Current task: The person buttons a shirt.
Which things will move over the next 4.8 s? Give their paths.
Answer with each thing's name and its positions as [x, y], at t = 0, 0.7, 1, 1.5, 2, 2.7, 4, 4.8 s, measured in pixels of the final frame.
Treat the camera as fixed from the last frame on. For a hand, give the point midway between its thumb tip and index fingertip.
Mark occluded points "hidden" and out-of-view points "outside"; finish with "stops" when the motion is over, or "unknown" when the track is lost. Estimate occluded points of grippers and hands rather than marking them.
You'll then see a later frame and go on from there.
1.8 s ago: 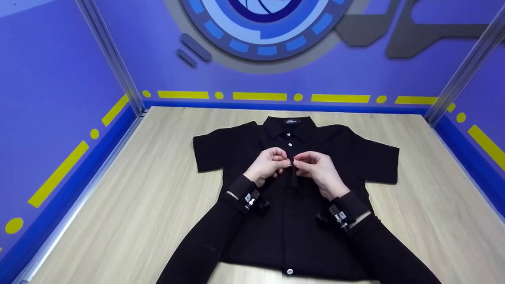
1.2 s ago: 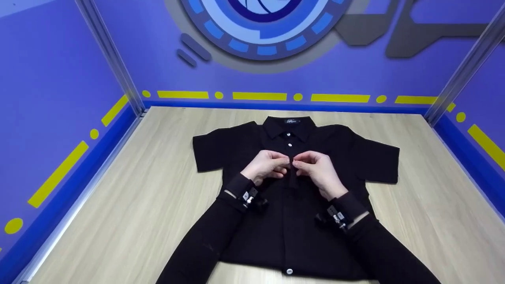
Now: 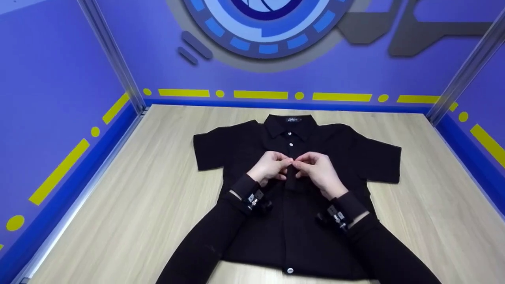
left hand: [295, 165] [295, 165] [294, 164] [292, 168] [293, 184] [295, 192] [295, 191] [297, 188]
right hand: [296, 165] [299, 164] [299, 163] [298, 167] [298, 171] [297, 197] [303, 190] [302, 185]

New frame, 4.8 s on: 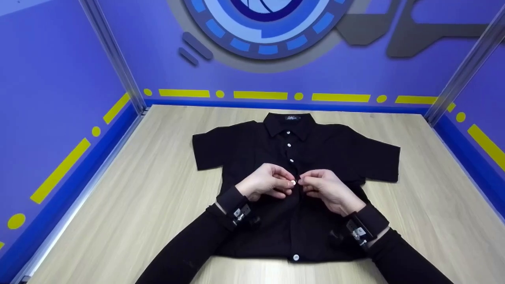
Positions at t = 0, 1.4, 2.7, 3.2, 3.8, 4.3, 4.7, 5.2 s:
black short-sleeved shirt: [294, 185] [294, 184] [294, 185] [294, 185] [295, 185] [295, 185] [295, 186] [294, 170]
left hand: [297, 186] [295, 184] [297, 184] [296, 185] [294, 188] [295, 186] [293, 191] [293, 197]
right hand: [301, 184] [300, 183] [299, 186] [298, 185] [299, 184] [299, 188] [297, 220] [299, 199]

